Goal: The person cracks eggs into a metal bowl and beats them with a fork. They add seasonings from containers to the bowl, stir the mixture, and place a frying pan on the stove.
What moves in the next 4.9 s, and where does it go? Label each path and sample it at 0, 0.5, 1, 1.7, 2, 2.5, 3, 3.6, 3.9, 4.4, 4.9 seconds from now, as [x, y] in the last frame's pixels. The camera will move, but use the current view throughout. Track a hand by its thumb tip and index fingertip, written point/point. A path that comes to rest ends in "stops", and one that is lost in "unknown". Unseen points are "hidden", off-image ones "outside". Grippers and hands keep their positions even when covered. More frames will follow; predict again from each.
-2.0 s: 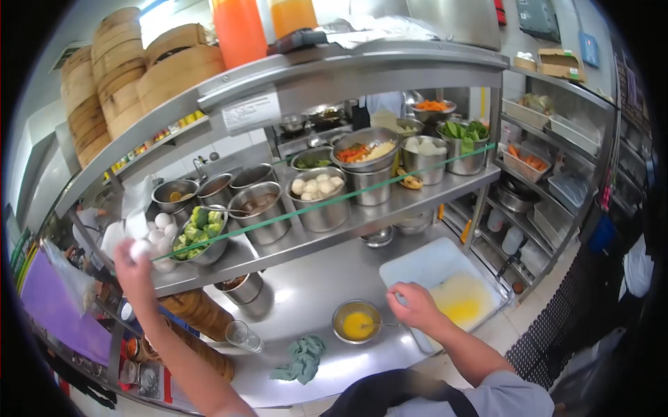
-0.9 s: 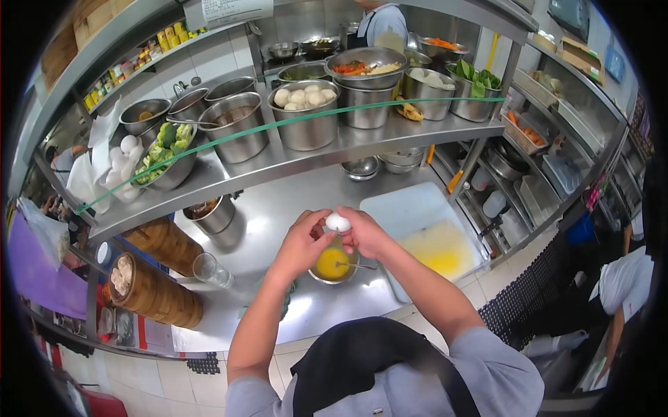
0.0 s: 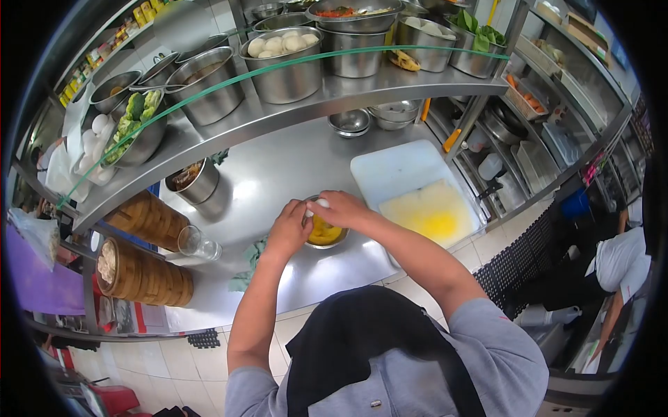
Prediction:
white egg: [311, 211] [311, 207] [531, 116] hidden hidden hidden hidden hidden hidden hidden hidden
white eggshell: [323, 204] [443, 159] [540, 124] hidden hidden hidden hidden hidden hidden hidden hidden
green cloth: [252, 265] [252, 265] [276, 253] [289, 264] [273, 273] [259, 268] stops
left hand: [309, 219]/[308, 203] [311, 217]/[306, 198] [277, 257]/[269, 244] [264, 236]/[278, 234] [256, 240]/[260, 244] [302, 231]/[299, 228] [305, 240]/[300, 238] [305, 233]/[301, 235] stops
right hand: [311, 205]/[324, 206] [307, 194]/[305, 205] [537, 111]/[530, 115] [285, 270]/[279, 254] [330, 237]/[333, 227] [354, 237]/[366, 239] [353, 231]/[366, 233] [359, 227]/[370, 230] stops

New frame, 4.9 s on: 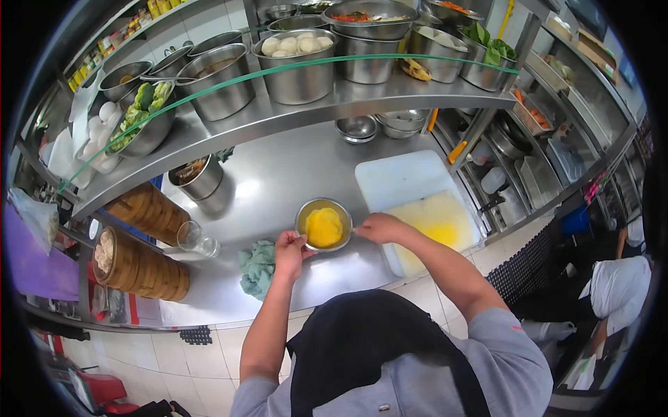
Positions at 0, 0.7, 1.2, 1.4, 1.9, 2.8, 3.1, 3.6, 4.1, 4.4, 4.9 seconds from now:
right hand: [357, 232]/[370, 238] [354, 229]/[366, 235] [359, 228]/[371, 232] [357, 226]/[369, 232] [361, 224]/[374, 229] [356, 236]/[369, 239] [358, 225]/[371, 224] [356, 229]/[374, 232] [354, 230]/[369, 232] stops

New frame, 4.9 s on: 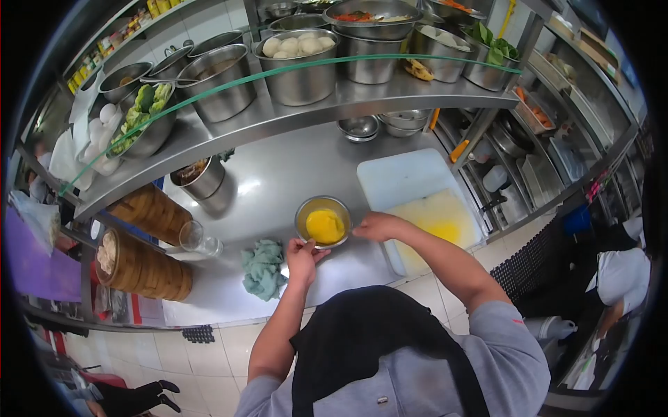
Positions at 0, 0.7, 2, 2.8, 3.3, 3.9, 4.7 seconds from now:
small metal mixing bowl: [323, 222] [323, 222] [358, 227] [547, 211] [555, 153] [515, 124] [464, 77]
metal fork: [347, 231] [349, 217] [388, 243] [532, 221] [549, 163] [523, 142] [470, 88]
left hand: [312, 240]/[307, 242] [311, 239]/[306, 242] [336, 237]/[336, 237] [535, 209]/[534, 213] [547, 153]/[547, 156] [517, 134]/[516, 134] [463, 82]/[463, 84]
right hand: [355, 225]/[368, 230] [359, 226]/[373, 230] [385, 255]/[391, 255] [558, 242]/[558, 246] [546, 247]/[546, 246] [507, 166]/[504, 170] [489, 91]/[485, 98]

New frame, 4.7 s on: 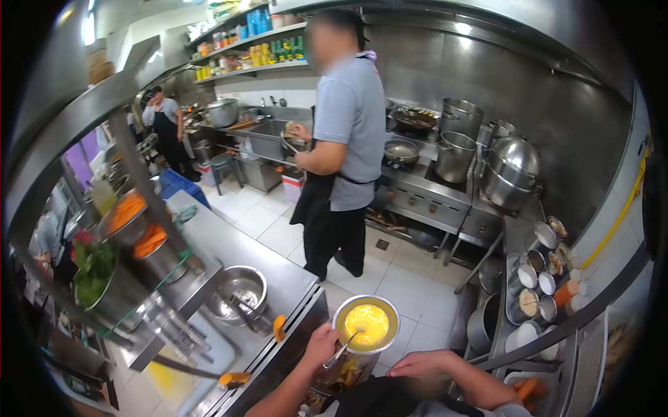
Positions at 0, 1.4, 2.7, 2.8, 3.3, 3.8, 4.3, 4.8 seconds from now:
small metal mixing bowl: [365, 324] [484, 236] [506, 247] [505, 248] [505, 255] [508, 257] stops
metal fork: [343, 347] [468, 236] [491, 245] [490, 246] [490, 250] [493, 252] stops
left hand: [341, 331]/[342, 333] [471, 228]/[471, 228] [495, 238]/[492, 238] [495, 239]/[492, 239] [496, 245]/[493, 244] [498, 247]/[495, 247] stops
right hand: [391, 376]/[388, 376] [529, 276]/[530, 277] [532, 242]/[531, 246] [537, 242]/[534, 248] [529, 291]/[529, 296] [526, 296]/[525, 301] [533, 267]/[532, 272] [519, 253]/[521, 255]

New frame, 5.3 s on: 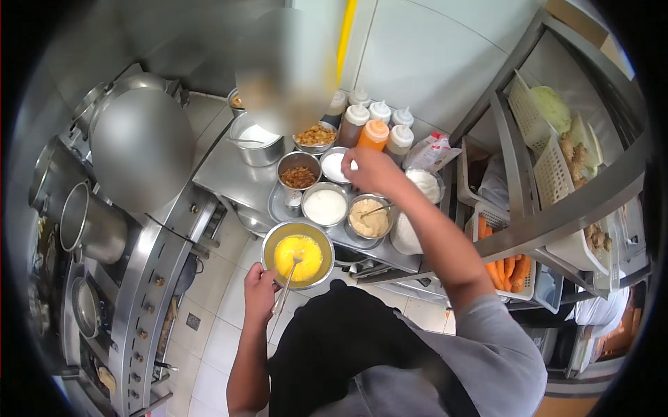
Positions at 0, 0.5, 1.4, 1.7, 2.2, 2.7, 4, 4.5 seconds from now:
small metal mixing bowl: [297, 254] [278, 258] [250, 253] [254, 254] [254, 253] [242, 254] [115, 356] [144, 376]
metal fork: [287, 284] [277, 285] [250, 283] [253, 285] [252, 284] [241, 283] [128, 354] [133, 360]
left hand: [274, 269]/[272, 272] [260, 274]/[262, 280] [235, 271]/[234, 279] [237, 273]/[235, 282] [237, 270]/[235, 278] [225, 272]/[225, 279] [130, 365]/[136, 368] [161, 385]/[169, 389]
right hand: [347, 171]/[347, 171] [349, 172]/[351, 165] [246, 236]/[252, 234] [338, 160]/[339, 159] [349, 173]/[352, 168] [250, 239]/[255, 233] [135, 356]/[141, 349] [129, 350]/[130, 339]

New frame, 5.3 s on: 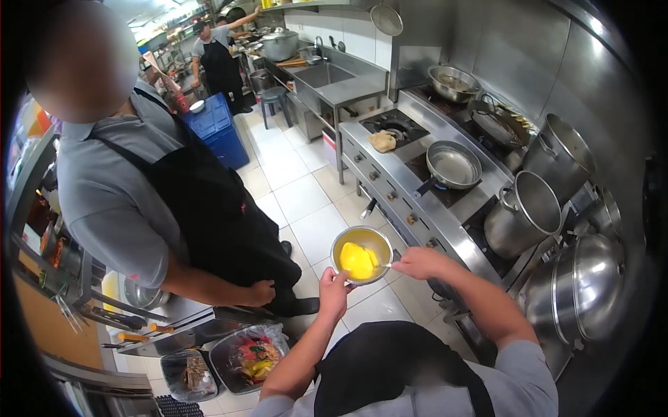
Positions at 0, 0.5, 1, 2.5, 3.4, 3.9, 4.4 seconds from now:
small metal mixing bowl: [361, 255] [358, 252] [369, 254] [374, 261] [373, 259] [381, 254] [376, 254]
metal fork: [383, 266] [384, 249] [392, 258] [401, 261] [392, 272] [410, 259] [394, 267]
left hand: [345, 272]/[342, 275] [345, 269]/[340, 274] [354, 269]/[348, 273] [359, 276]/[354, 279] [357, 275]/[352, 276] [363, 270]/[363, 266] [357, 265]/[352, 268]
right hand: [393, 266]/[406, 270] [396, 252]/[411, 257] [402, 255]/[413, 262] [408, 271]/[419, 273] [402, 278]/[416, 279] [416, 267]/[427, 274] [407, 269]/[420, 276]

